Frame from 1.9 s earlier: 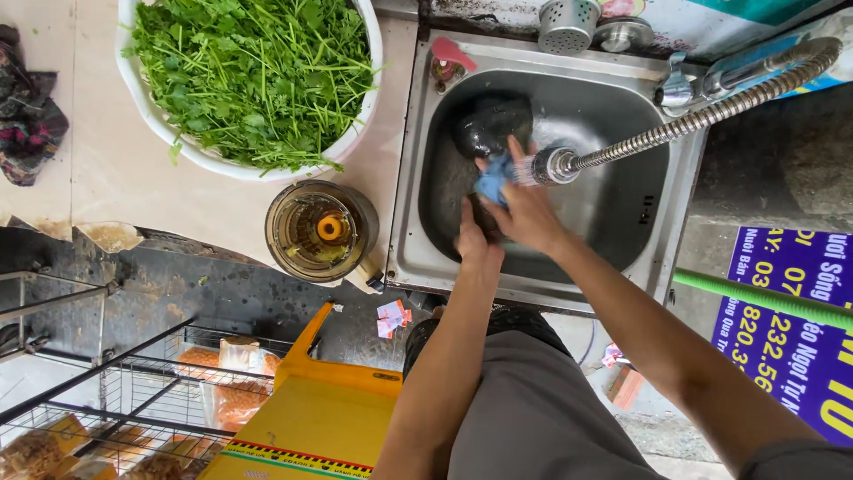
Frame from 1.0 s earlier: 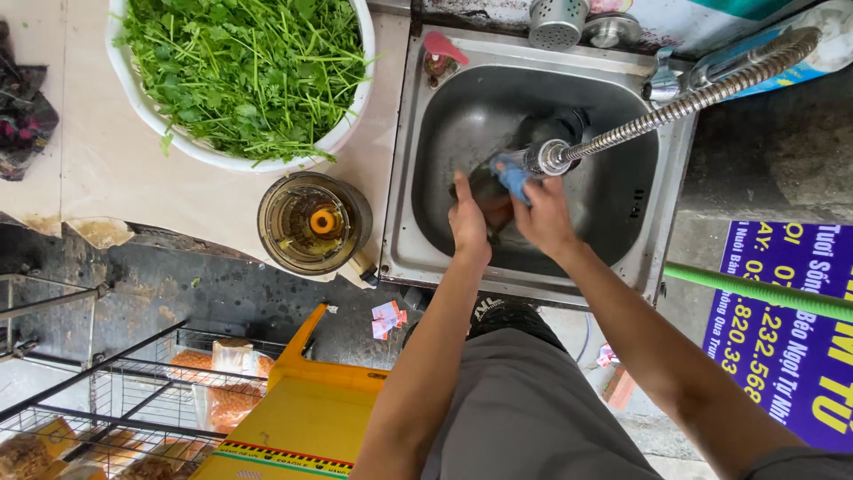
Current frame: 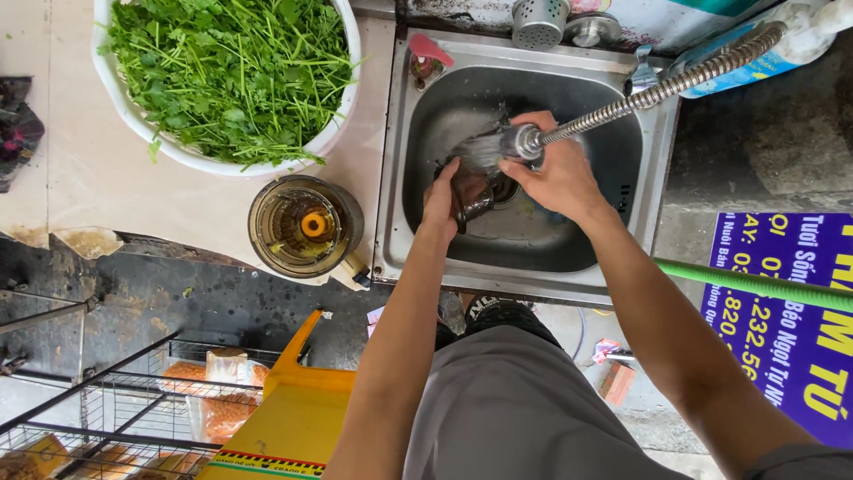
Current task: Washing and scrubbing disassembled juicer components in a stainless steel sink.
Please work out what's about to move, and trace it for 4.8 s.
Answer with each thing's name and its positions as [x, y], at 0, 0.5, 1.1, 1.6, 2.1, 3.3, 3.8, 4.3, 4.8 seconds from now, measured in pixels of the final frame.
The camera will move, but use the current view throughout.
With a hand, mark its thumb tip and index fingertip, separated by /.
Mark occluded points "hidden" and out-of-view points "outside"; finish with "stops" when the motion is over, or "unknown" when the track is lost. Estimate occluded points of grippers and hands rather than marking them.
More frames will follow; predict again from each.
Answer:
smoky plastic juicer hopper: [482, 167] [483, 154] [467, 136] [496, 133] [503, 135] [496, 133] [504, 137] [530, 181] [544, 156]
flexible chrome spray faucet: [522, 141] [538, 165] [539, 171] [548, 149] [523, 149] [528, 163] [527, 171] [544, 183] [573, 161]
left hand: [455, 162]/[468, 166] [472, 166]/[481, 145] [504, 178]/[495, 172] [505, 184]/[502, 160] [506, 194]/[508, 175] [497, 180]/[492, 162] [494, 160]/[471, 136] [516, 164]/[520, 140] [520, 157]/[520, 147]
right hand: [503, 167]/[517, 127] [520, 185]/[525, 153] [561, 184]/[558, 171] [547, 157]/[545, 143] [530, 151]/[528, 141] [537, 166]/[535, 153] [541, 177]/[534, 165] [552, 189]/[550, 176] [570, 169]/[569, 160]

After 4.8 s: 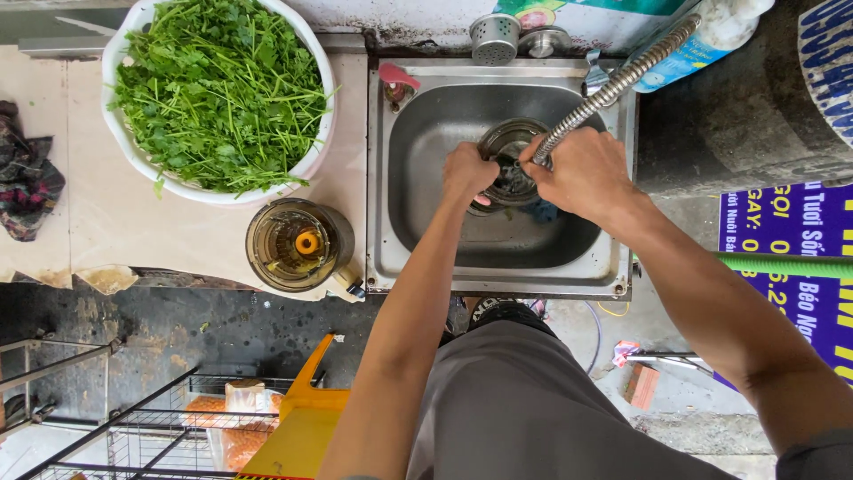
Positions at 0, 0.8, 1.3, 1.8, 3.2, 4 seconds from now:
smoky plastic juicer hopper: [513, 163] [450, 172] [45, 376] [198, 356] hidden hidden
flexible chrome spray faucet: [536, 163] [553, 170] [553, 167] [501, 142] [499, 154] [497, 233]
small dark juicer strainer basket: [295, 244] [295, 244] [295, 244] [295, 244] [295, 244] [319, 270]
left hand: [491, 166]/[490, 158] [405, 191]/[415, 184] [66, 426]/[41, 385] [228, 374]/[225, 360] [215, 372]/[226, 363] [346, 320]/[207, 313]
right hand: [532, 168]/[530, 160] [550, 179]/[546, 170] [553, 165]/[557, 156] [409, 123]/[405, 120] [492, 159]/[507, 137] [322, 266]/[331, 253]

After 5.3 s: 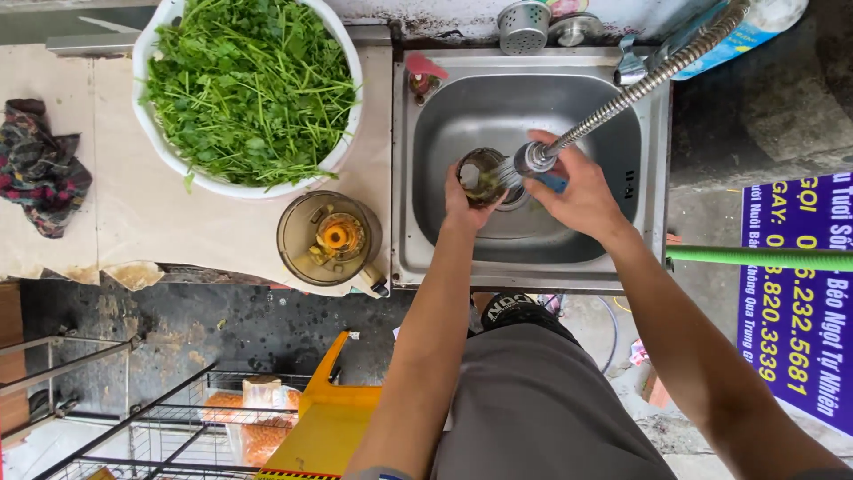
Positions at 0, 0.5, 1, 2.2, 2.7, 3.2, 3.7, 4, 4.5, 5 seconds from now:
blue cleaning cloth: [550, 180] [550, 180] [550, 180] [550, 180] [550, 180] [550, 180] [524, 191] [468, 195] [480, 201] [499, 161]
flexible chrome spray faucet: [533, 159] [528, 130] [521, 144] [518, 118] [513, 127] [520, 148] [513, 144] stops
small dark juicer strainer basket: [482, 176] [484, 157] [479, 156] [486, 152] [485, 148] [468, 164] [465, 167] [458, 159] [453, 156] [476, 174]
left hand: [455, 161]/[478, 159] [452, 155]/[481, 149] [450, 151]/[478, 145] [501, 175]/[467, 139] [506, 174]/[471, 135] [479, 155]/[465, 156] [436, 154]/[465, 165] [453, 150]/[476, 154] [471, 150]/[472, 162] [495, 185]/[480, 174]
right hand: [532, 180]/[547, 123] [516, 153]/[517, 111] [509, 171]/[508, 128] [504, 144]/[512, 97] [504, 154]/[510, 105] [515, 176]/[528, 122] [516, 190]/[520, 169] [463, 178]/[459, 167] [478, 174]/[470, 172] [506, 161]/[503, 159]

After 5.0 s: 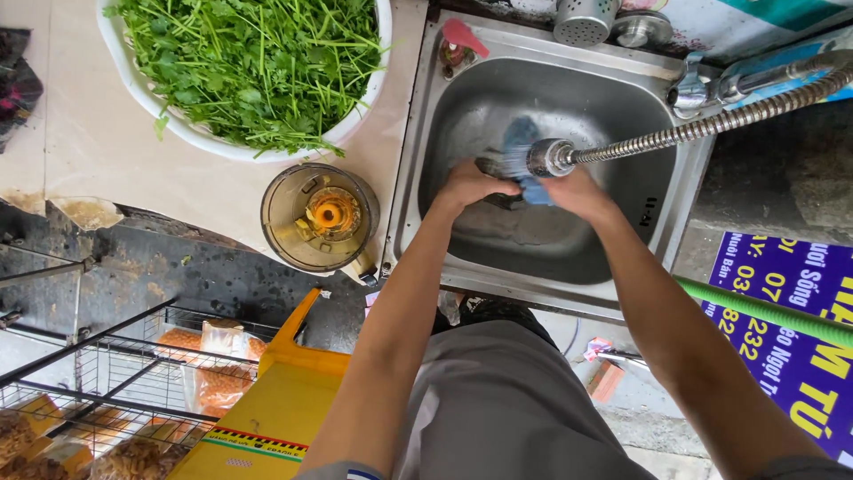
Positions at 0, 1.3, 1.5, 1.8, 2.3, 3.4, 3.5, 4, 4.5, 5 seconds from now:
blue cleaning cloth: [525, 163] [511, 178] [506, 189] [523, 179] [520, 181] [554, 205] [531, 207] [515, 203] [502, 199] [501, 199]
small dark juicer strainer basket: [498, 179] [488, 181] [489, 181] [491, 182] [493, 184] [487, 156] [487, 157] [500, 149] [493, 153] [508, 150]
left hand: [515, 190]/[501, 171] [497, 211]/[488, 178] [496, 201]/[483, 163] [507, 202]/[483, 170] [503, 201]/[479, 153] [498, 142]/[497, 153] [494, 141]/[505, 145] [516, 147]/[489, 154] [505, 148]/[474, 164] [512, 149]/[497, 154]
right hand: [532, 164]/[529, 160] [504, 174]/[497, 168] [492, 151]/[492, 152] [513, 161]/[509, 156] [512, 151]/[510, 162] [550, 182]/[558, 173] [518, 185]/[534, 170] [503, 180]/[497, 171] [502, 189]/[498, 178] [511, 188]/[502, 174]

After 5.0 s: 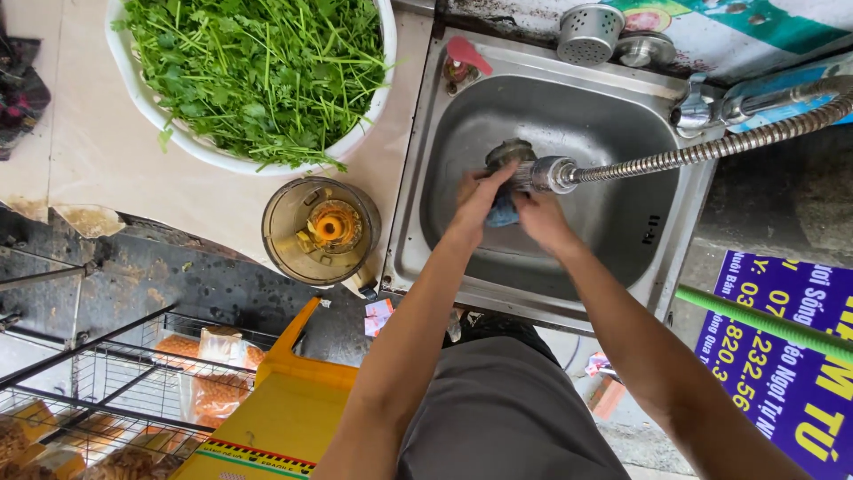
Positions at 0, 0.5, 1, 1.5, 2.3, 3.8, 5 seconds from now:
blue cleaning cloth: [501, 211] [517, 224] [521, 195] [530, 192] [519, 169] [603, 165] [603, 165]
flexible chrome spray faucet: [553, 175] [553, 175] [553, 175] [553, 175] [553, 175] [569, 166] hidden
small dark juicer strainer basket: [509, 163] [483, 162] [507, 196] [509, 208] [496, 187] [489, 170] [327, 245]
left hand: [512, 162]/[498, 166] [508, 174]/[471, 172] [517, 220]/[494, 185] [528, 226]/[510, 205] [495, 214]/[479, 162] [515, 177]/[464, 157] [342, 253]/[310, 244]
right hand: [511, 199]/[503, 186] [527, 220]/[517, 203] [511, 176]/[516, 179] [513, 179]/[515, 177] [512, 148]/[522, 154] [552, 179]/[567, 135] unknown

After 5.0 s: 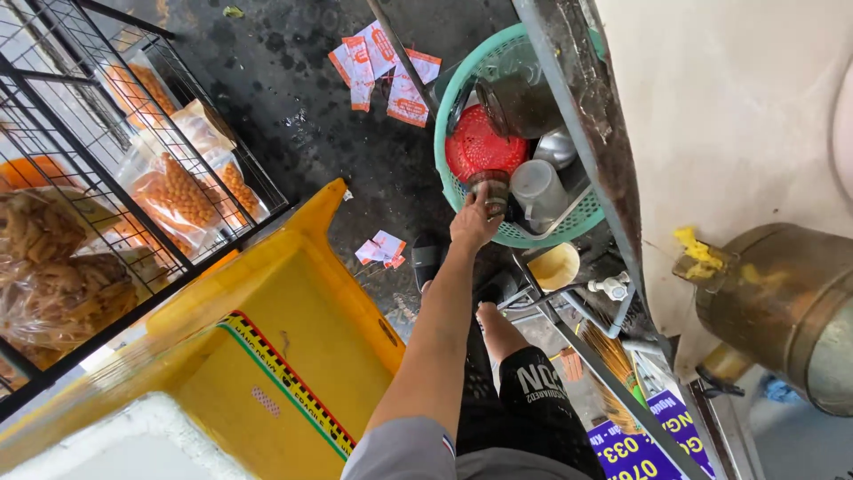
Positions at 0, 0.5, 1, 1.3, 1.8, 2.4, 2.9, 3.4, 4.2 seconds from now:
small dark juicer strainer basket: [490, 193] [672, 260] hidden hidden hidden hidden hidden hidden hidden
translucent juicer bowl with orange hub: [780, 309] [780, 309] outside outside [810, 367] [784, 359] [782, 350] stops
left hand: [501, 217]/[480, 176] [655, 209]/[642, 213] outside outside [821, 391]/outside [806, 348]/[788, 318] [813, 351]/[823, 324] [827, 364]/outside [821, 367]/outside

